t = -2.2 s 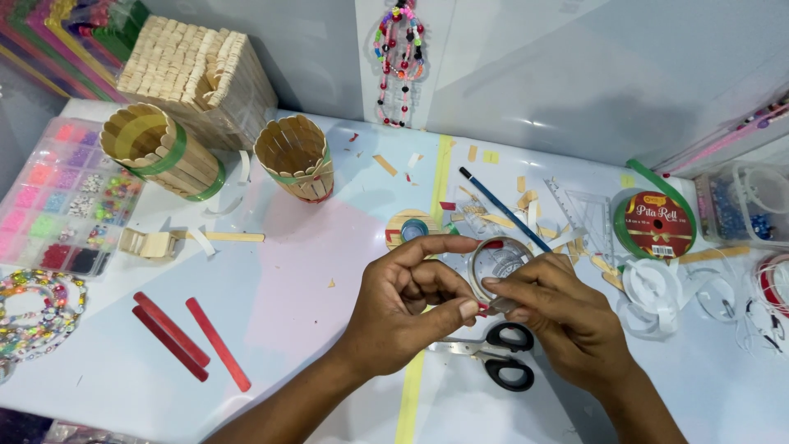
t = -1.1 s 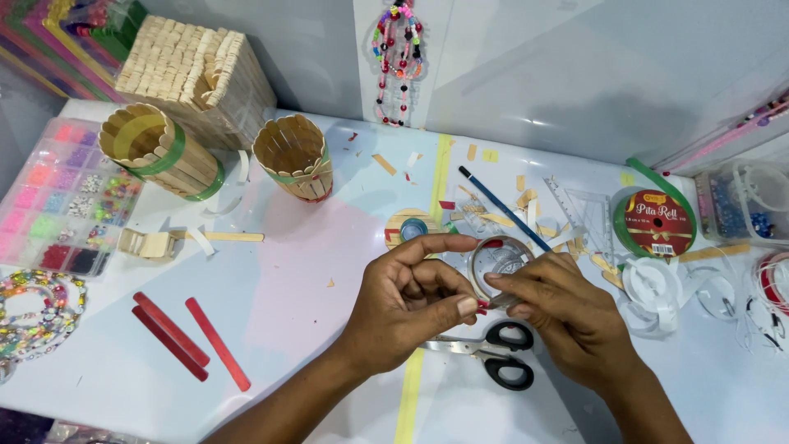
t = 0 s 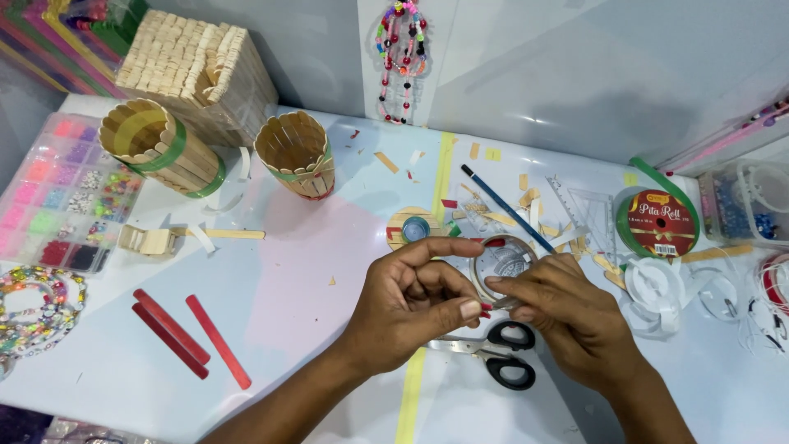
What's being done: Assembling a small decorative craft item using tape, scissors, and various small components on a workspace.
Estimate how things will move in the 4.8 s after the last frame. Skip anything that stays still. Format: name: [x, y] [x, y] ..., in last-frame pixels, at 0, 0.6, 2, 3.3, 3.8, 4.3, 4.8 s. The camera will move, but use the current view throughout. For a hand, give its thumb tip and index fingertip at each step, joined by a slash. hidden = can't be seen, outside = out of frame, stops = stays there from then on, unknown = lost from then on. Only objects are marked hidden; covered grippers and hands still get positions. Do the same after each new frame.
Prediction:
yellow utility knife: [507, 303] [507, 304] [517, 308] [542, 318] [546, 312] [523, 310] [520, 311]
right hand: [515, 312]/[494, 278] [517, 314]/[494, 281] [524, 313]/[505, 282] [496, 305]/[494, 303] [500, 305]/[500, 310] [534, 322]/[502, 274] [533, 323]/[498, 279]

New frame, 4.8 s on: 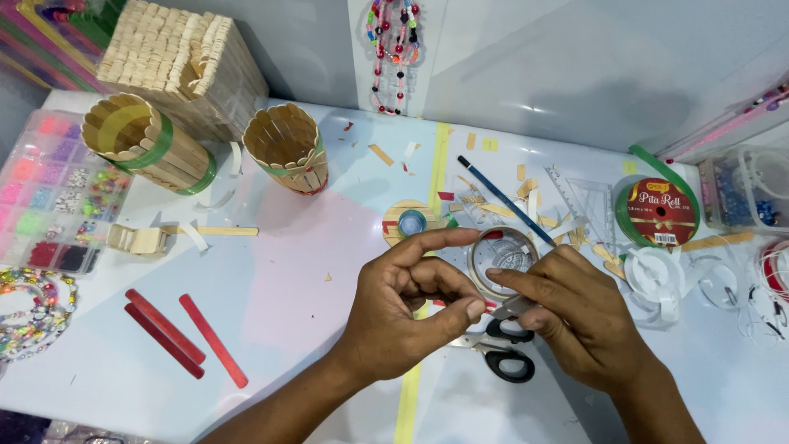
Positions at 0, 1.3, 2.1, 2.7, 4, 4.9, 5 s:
tiny red piece with white tape: [489, 305] [491, 307] [496, 312] [493, 312] [485, 296] [481, 291] [482, 290]
left hand: [484, 305]/[477, 237] [485, 308]/[480, 243] [490, 312]/[489, 252] [486, 312]/[489, 256] [479, 298]/[472, 241] stops
right hand: [530, 317]/[495, 273] [524, 312]/[491, 273] [522, 321]/[492, 279] [523, 319]/[494, 277] [523, 309]/[502, 282] [513, 305]/[500, 275] [512, 305]/[499, 275]

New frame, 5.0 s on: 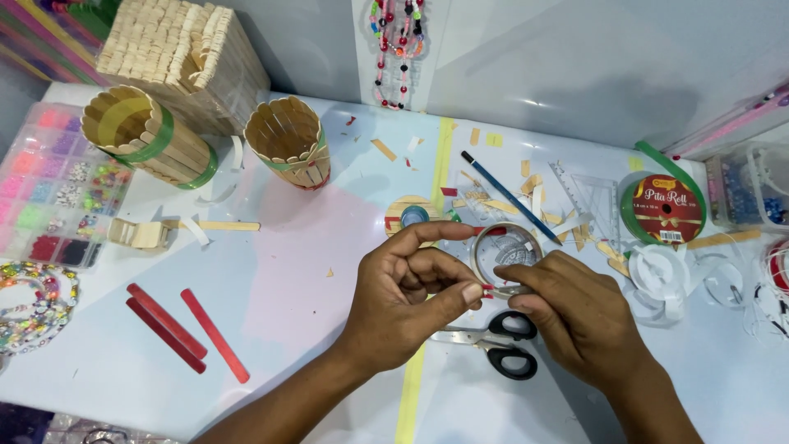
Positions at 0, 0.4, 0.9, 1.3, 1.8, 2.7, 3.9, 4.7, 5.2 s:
yellow utility knife: [518, 292] [521, 293] [555, 306] [561, 314] [565, 292] [577, 292] [554, 281] [565, 297] [552, 296]
left hand: [482, 292]/[472, 237] [481, 293]/[474, 237] [479, 301]/[486, 256] [481, 298]/[489, 282] [494, 293]/[495, 283] [489, 288]/[491, 288] [482, 289]/[486, 289] [486, 296]/[487, 301] [485, 293]/[486, 292]
right hand: [516, 302]/[503, 272] [520, 303]/[502, 274] [515, 306]/[511, 273] [502, 307]/[492, 294] [499, 294]/[499, 285] [506, 295]/[496, 283] [530, 290]/[525, 260] [530, 299]/[521, 278] [523, 301]/[517, 276]

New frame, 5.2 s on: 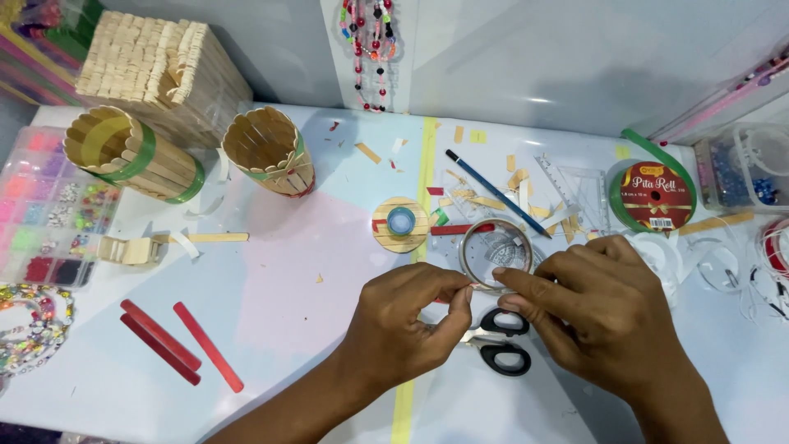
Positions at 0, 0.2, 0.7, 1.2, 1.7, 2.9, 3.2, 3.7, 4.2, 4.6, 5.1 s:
yellow utility knife: [501, 292] [504, 289] [535, 285] [607, 341] stops
tiny red piece with white tape: [475, 286] [475, 283] [438, 250] [423, 240] [463, 281] [476, 287] [473, 287] [469, 285] [470, 287] [471, 294] [467, 290]
left hand: [465, 290]/[467, 290] [467, 286]/[468, 281] [436, 257]/[440, 256] [415, 247]/[417, 242] [447, 283]/[448, 282] [461, 287]/[465, 283] [466, 288]/[462, 291] [458, 287]/[460, 289] [458, 290]/[458, 293] [459, 294]/[455, 303] [455, 285]/[454, 290]
right hand: [505, 296]/[497, 272] [509, 295]/[501, 271] [526, 288]/[549, 284] [508, 356]/[480, 317] [488, 284]/[476, 280] [482, 292]/[477, 292] [477, 290]/[472, 291] [473, 291]/[469, 295] [475, 290]/[473, 299] [475, 295]/[474, 308] [476, 292]/[469, 301]

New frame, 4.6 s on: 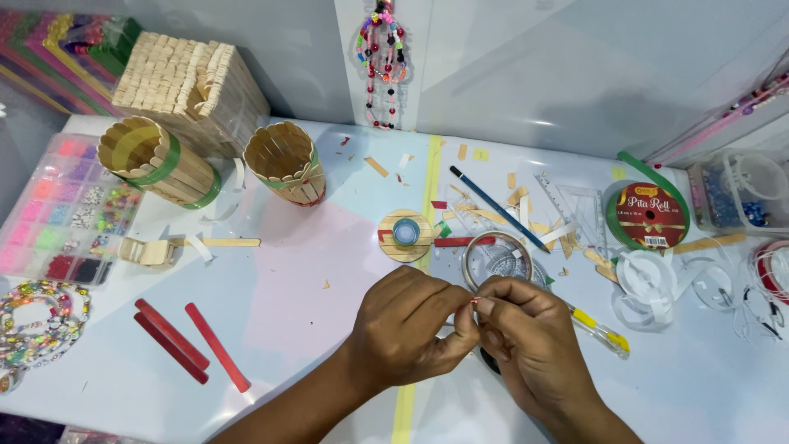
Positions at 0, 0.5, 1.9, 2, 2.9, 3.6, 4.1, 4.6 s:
black-handled scissors: [485, 353] [485, 353] [485, 353] [485, 353] [485, 353] [485, 353] [466, 338] [495, 319]
tiny red piece with white tape: [475, 300] [471, 295] [466, 280] [467, 281] [472, 286] [462, 280] [420, 235] [376, 209]
left hand: [464, 297]/[460, 306] [460, 289]/[459, 293] [459, 279]/[465, 280] [459, 279]/[463, 276] [468, 288]/[475, 283] [460, 285]/[463, 285] [414, 242]/[423, 244] [370, 218]/[383, 214]
right hand: [479, 302]/[477, 314] [479, 299]/[473, 308] [479, 292]/[482, 277] [476, 289]/[477, 275] [477, 289]/[476, 282] [495, 297]/[489, 286] [500, 363]/[479, 327] [531, 351]/[498, 322]

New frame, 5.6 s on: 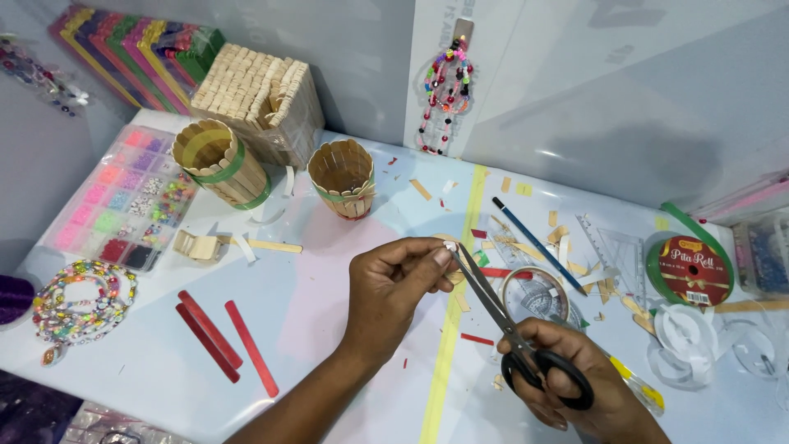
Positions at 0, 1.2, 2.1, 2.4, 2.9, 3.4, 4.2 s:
black-handled scissors: [512, 333] [517, 336] [532, 349] [525, 357] [515, 370] [522, 367] [522, 367]
tiny red piece with white tape: [450, 247] [456, 252] [448, 249] [456, 256] [499, 295] [510, 308] [519, 321]
left hand: [445, 256]/[452, 249] [450, 263]/[459, 255] [437, 248]/[453, 246] [444, 253]/[459, 255] [491, 293]/[501, 296] [503, 303]/[512, 307] [519, 327]/[519, 315]
right hand: [549, 372]/[499, 349] [555, 374]/[504, 351] [575, 394]/[519, 363] [555, 386]/[520, 347] [512, 367]/[528, 366] [526, 317]/[526, 293] [519, 332]/[533, 315]

